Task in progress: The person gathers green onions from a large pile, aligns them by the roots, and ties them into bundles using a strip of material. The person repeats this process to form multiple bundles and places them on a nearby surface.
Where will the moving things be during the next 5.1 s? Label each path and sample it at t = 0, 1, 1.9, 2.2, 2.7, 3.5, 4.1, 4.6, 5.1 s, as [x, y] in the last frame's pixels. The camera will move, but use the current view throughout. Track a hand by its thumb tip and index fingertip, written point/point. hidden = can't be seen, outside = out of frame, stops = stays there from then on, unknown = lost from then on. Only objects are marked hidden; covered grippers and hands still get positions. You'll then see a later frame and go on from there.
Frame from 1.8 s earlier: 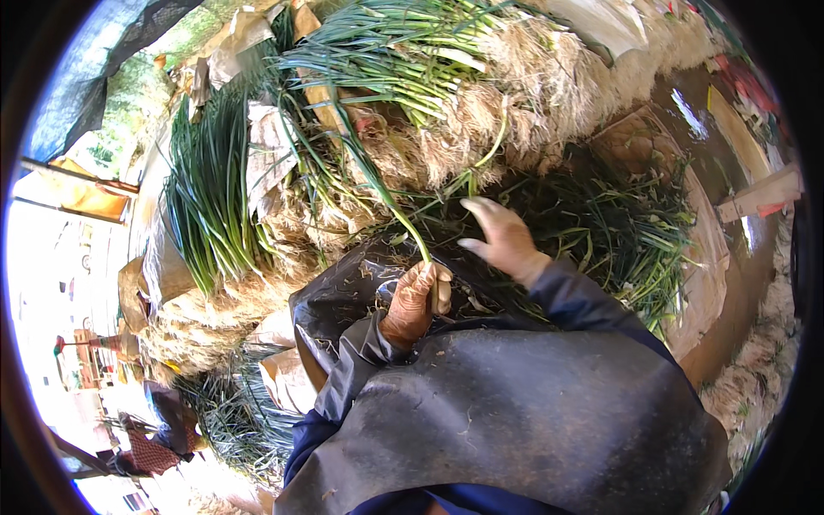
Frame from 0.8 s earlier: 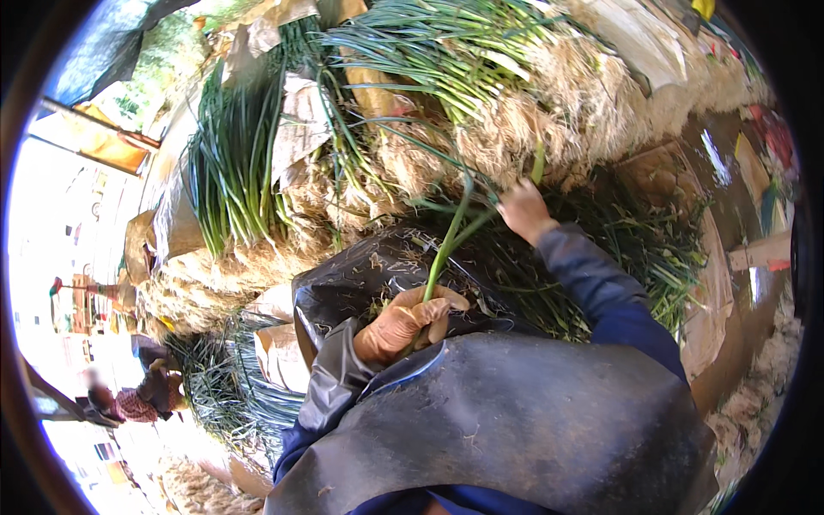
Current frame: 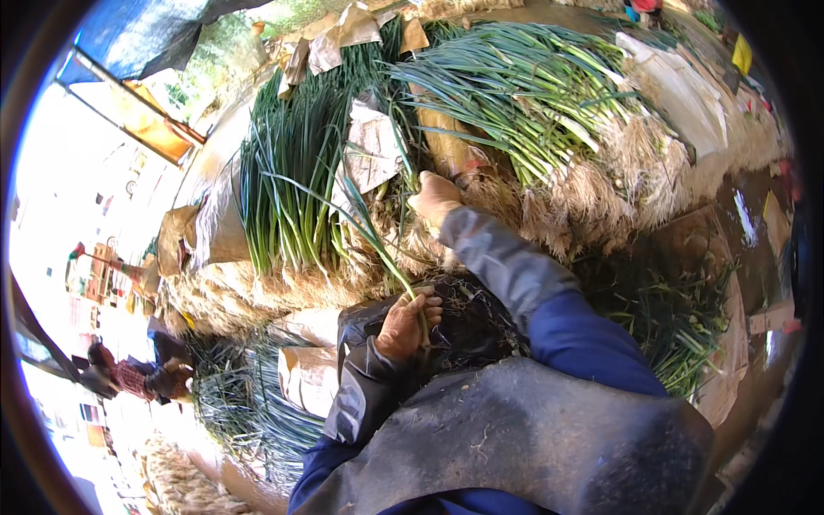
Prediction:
bunch of green onions: [373, 239] [474, 256] [460, 257] [482, 252] [490, 247] [465, 245] [473, 225] [463, 228] [481, 235]
left hand: [423, 292]/[432, 287] [497, 316]/[501, 315] [489, 311]/[490, 312] [513, 311]/[507, 311] [516, 318]/[508, 318] [499, 290]/[510, 300] [525, 281]/[528, 275] [518, 293]/[527, 281] [530, 304]/[541, 300]
right hand: [414, 199]/[422, 188] [522, 275]/[507, 277] [510, 335]/[518, 334] [510, 259]/[509, 274] [522, 253]/[515, 261] [496, 320]/[508, 317] [555, 185]/[558, 176] [579, 319]/[581, 315] [532, 156]/[538, 153]

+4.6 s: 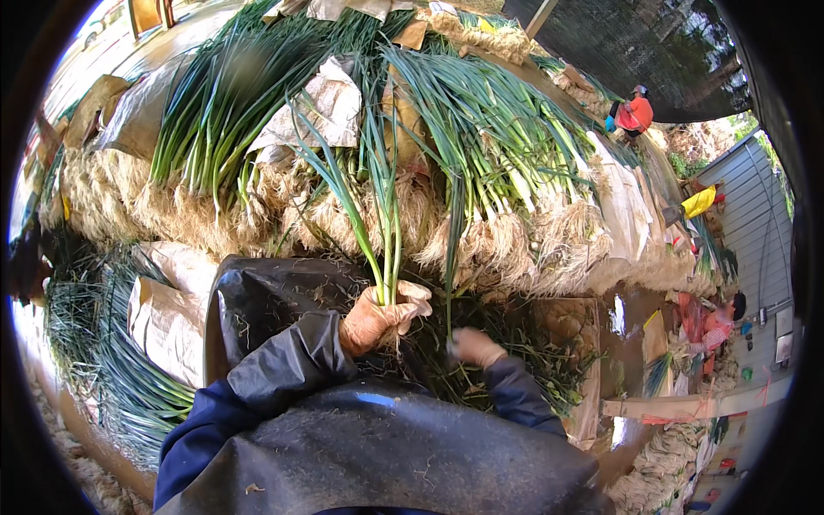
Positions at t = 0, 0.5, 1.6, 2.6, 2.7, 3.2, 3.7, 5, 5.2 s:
bunch of green onions: [382, 221] [390, 237] [386, 238] [387, 247] [390, 251] [392, 251] [403, 263] [383, 255] [394, 259]
left hand: [413, 305]/[423, 296] [413, 320]/[424, 320] [408, 317]/[417, 314] [411, 339]/[403, 329] [414, 340]/[405, 330] [410, 336]/[420, 323] [421, 359]/[411, 358] [400, 323]/[405, 314] [414, 334]/[418, 314]
right hand: [447, 350]/[449, 347] [466, 188]/[473, 188] [430, 272]/[415, 272] [435, 272]/[426, 280] [405, 297]/[396, 298] [416, 316]/[419, 317] [431, 277]/[417, 285] [412, 334]/[413, 334] [437, 338]/[428, 343]

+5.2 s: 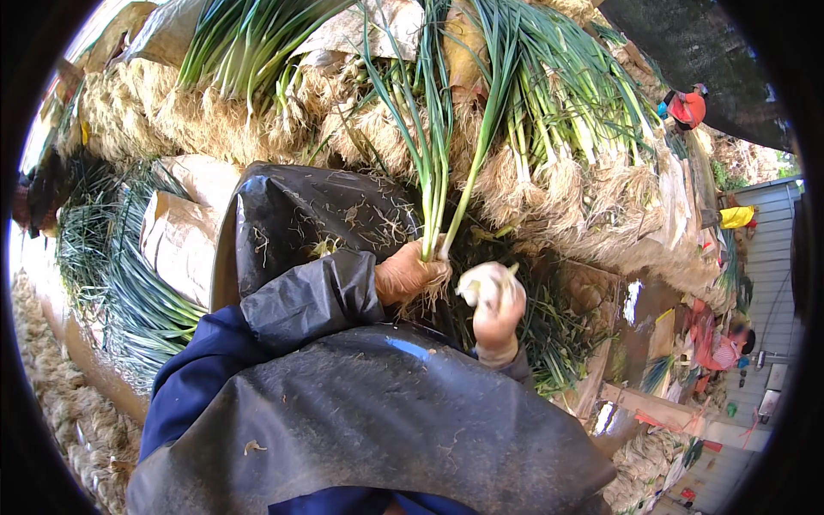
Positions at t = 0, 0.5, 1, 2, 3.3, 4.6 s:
left hand: [450, 268]/[456, 247] [452, 273]/[447, 226] [438, 244]/[455, 239] [445, 269]/[450, 265] [436, 265]/[445, 254] [434, 276]/[439, 263]
right hand: [479, 274]/[468, 279] [440, 266]/[439, 275] [420, 272]/[427, 280] [486, 188]/[472, 186] [449, 270]/[438, 268] [441, 279]/[445, 277]

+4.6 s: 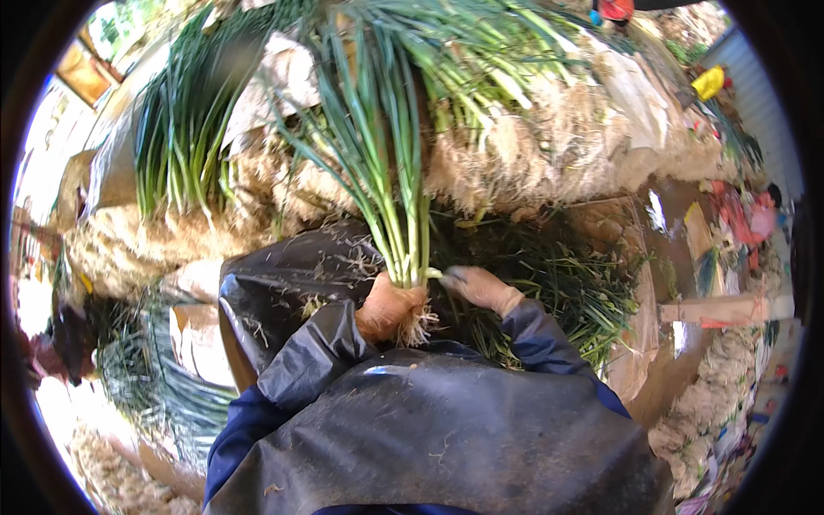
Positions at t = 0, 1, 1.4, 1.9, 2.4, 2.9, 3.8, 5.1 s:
bunch of green onions: [391, 200] [380, 186] [375, 195] [374, 198] [374, 199] [369, 200] [381, 211] [357, 159]
left hand: [427, 288]/[428, 274] [413, 276]/[415, 269] [404, 274]/[400, 264] [403, 279]/[414, 275] [404, 272]/[406, 261] [394, 263]/[406, 270] [433, 317]/[434, 287] [419, 244]/[426, 235]
right hand: [443, 285]/[448, 281] [433, 260]/[432, 247] [421, 299]/[425, 300] [439, 266]/[427, 243] [437, 296]/[428, 291] [424, 340]/[417, 337] [417, 305]/[421, 305] [481, 150]/[486, 143]

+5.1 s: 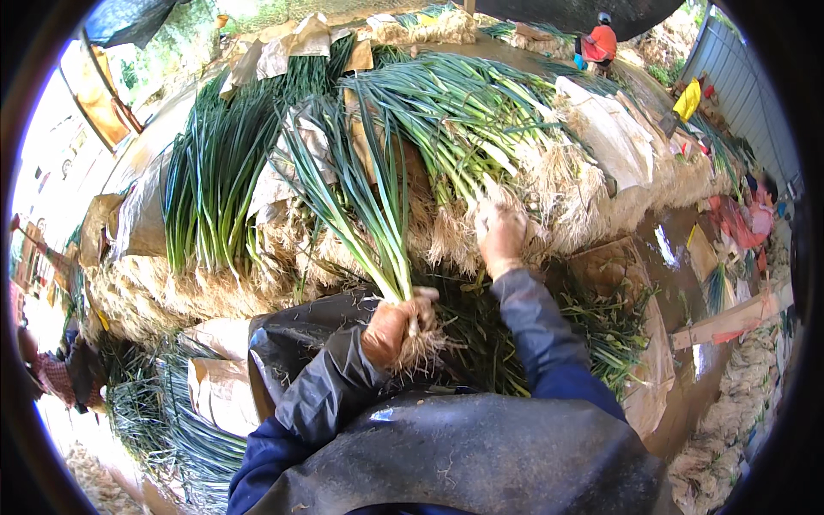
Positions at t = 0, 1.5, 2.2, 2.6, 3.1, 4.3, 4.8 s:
bunch of green onions: [371, 232] [396, 255] [390, 258] [400, 260] [398, 266] [399, 275] [371, 230]
left hand: [428, 304]/[433, 296] [436, 334]/[433, 330] [418, 330]/[423, 331] [423, 322]/[434, 326] [434, 338]/[436, 333] [423, 360]/[439, 355] [418, 298]/[422, 292]
right hand: [478, 217]/[483, 209] [432, 279]/[442, 281] [436, 319]/[439, 330] [473, 313]/[467, 326] [508, 348]/[509, 362] [422, 334]/[423, 335] [456, 252]/[459, 255]

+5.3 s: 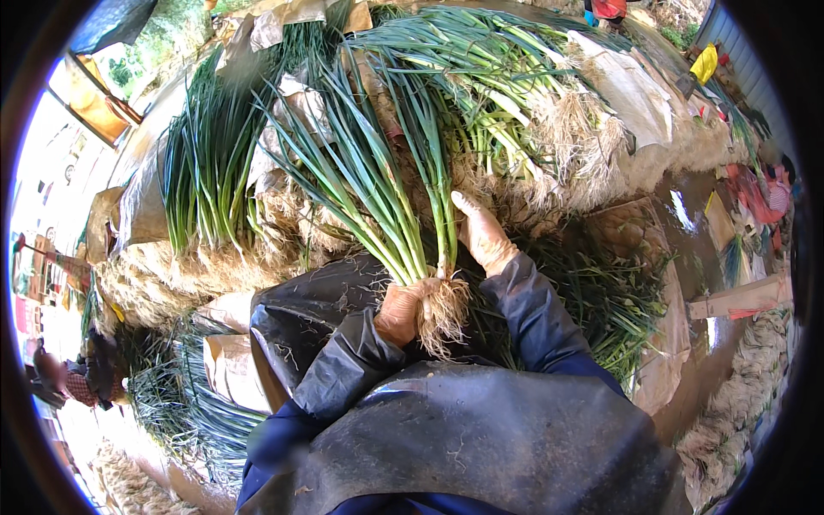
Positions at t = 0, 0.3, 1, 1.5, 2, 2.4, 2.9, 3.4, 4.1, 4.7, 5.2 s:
bunch of green onions: [393, 212] [394, 214] [395, 217] [395, 219] [399, 216] [394, 222] [394, 220] [395, 222] [392, 225] [394, 226] [400, 235]
left hand: [435, 284]/[440, 276] [430, 279]/[435, 275] [423, 289]/[434, 284] [441, 289]/[438, 280] [430, 283]/[437, 280] [431, 297]/[437, 286] [424, 285]/[433, 281] [422, 287]/[432, 285] [424, 284]/[435, 285] [434, 292]/[447, 286] [433, 303]/[442, 292]
right hand: [456, 193]/[443, 196] [453, 271]/[445, 275] [444, 276]/[445, 277] [429, 218]/[444, 222] [427, 362]/[444, 367] [454, 219]/[452, 213] [535, 335]/[544, 334] [448, 296]/[441, 288] [446, 301]/[443, 296] [465, 234]/[445, 243] [429, 225]/[419, 221]

